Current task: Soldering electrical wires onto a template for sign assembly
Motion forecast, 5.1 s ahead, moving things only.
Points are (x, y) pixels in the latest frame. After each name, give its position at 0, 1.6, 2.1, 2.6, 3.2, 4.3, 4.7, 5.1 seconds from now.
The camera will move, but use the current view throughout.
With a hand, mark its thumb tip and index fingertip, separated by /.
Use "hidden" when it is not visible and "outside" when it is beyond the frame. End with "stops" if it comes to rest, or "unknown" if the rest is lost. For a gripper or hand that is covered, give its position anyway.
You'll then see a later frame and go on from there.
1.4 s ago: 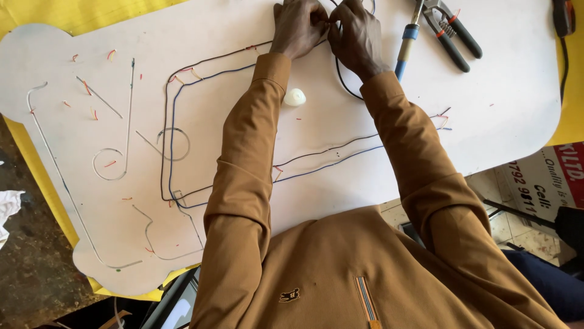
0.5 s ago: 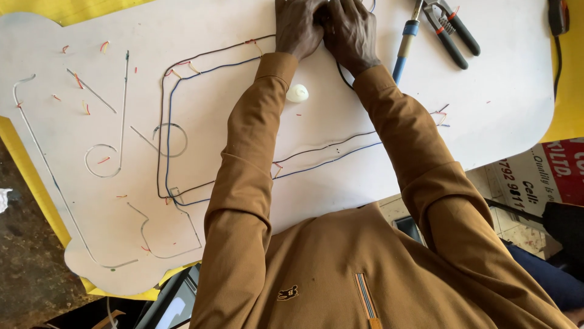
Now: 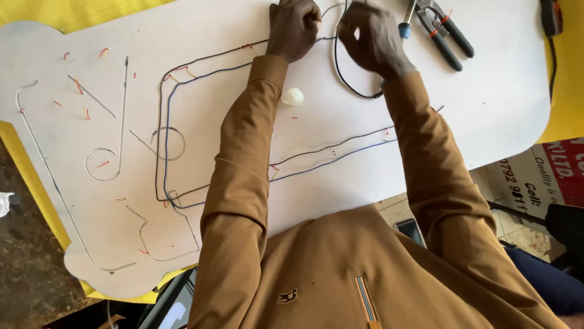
blue-handled soldering iron: (404, 31) (404, 31) (404, 31) (404, 31) (405, 36) (349, 62) stops
right hand: (340, 24)/(352, 34) (333, 29)/(340, 33) (332, 23)/(337, 28) (351, 27)/(357, 21) (393, 66)/(409, 50) (359, 84)/(360, 68) stops

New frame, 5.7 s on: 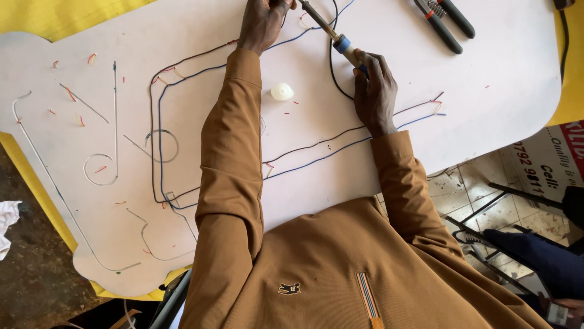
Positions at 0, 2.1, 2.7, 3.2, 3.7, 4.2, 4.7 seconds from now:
blue-handled soldering iron: (344, 47) (347, 48) (409, 26) stops
left hand: outside/(291, 6) outside outside/(271, 0) (299, 7)/outside (301, 11)/(293, 1) (297, 12)/(289, 3) (298, 13)/outside
right hand: (358, 69)/(357, 53) (360, 68)/(360, 54) (394, 58)/(411, 35) (313, 6)/outside (309, 13)/(311, 12) stops

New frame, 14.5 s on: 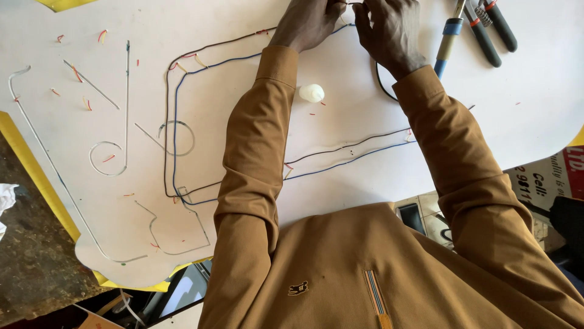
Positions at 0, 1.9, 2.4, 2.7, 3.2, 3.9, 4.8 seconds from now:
left hand: (339, 5)/(330, 8) (340, 3)/(342, 7) (340, 8)/(337, 12) (335, 12)/(342, 14) (343, 2)/(340, 7) (339, 3)/(346, 7) (350, 8)/(341, 9)
right hand: (358, 2)/(367, 14) outside/(372, 0) (353, 1)/(352, 9) (353, 15)/(361, 29) outside outside outside/(354, 24)

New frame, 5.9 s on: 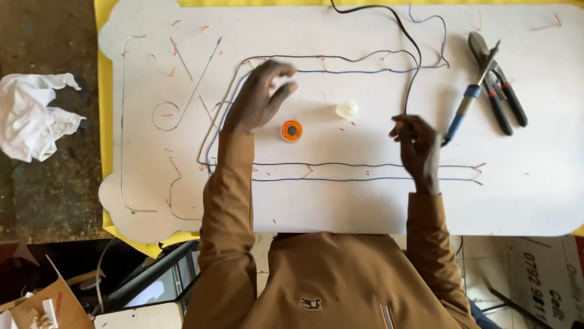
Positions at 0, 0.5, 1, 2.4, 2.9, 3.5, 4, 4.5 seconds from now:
blue-handled soldering iron: (471, 95) (471, 95) (471, 95) (408, 112) stops
thin solder wire strand: hidden hidden hidden (386, 47) (361, 75) (366, 77) stops
left hand: (294, 85)/(294, 75) (247, 58)/(254, 59) (297, 109)/(292, 104) (383, 48)/(378, 47) (387, 45)/(384, 47) (392, 44)/(391, 49) stops
right hand: (399, 122)/(393, 120) (248, 151)/(246, 141) (291, 110)/(289, 108) (408, 125)/(420, 119) (407, 122)/(417, 117) stops

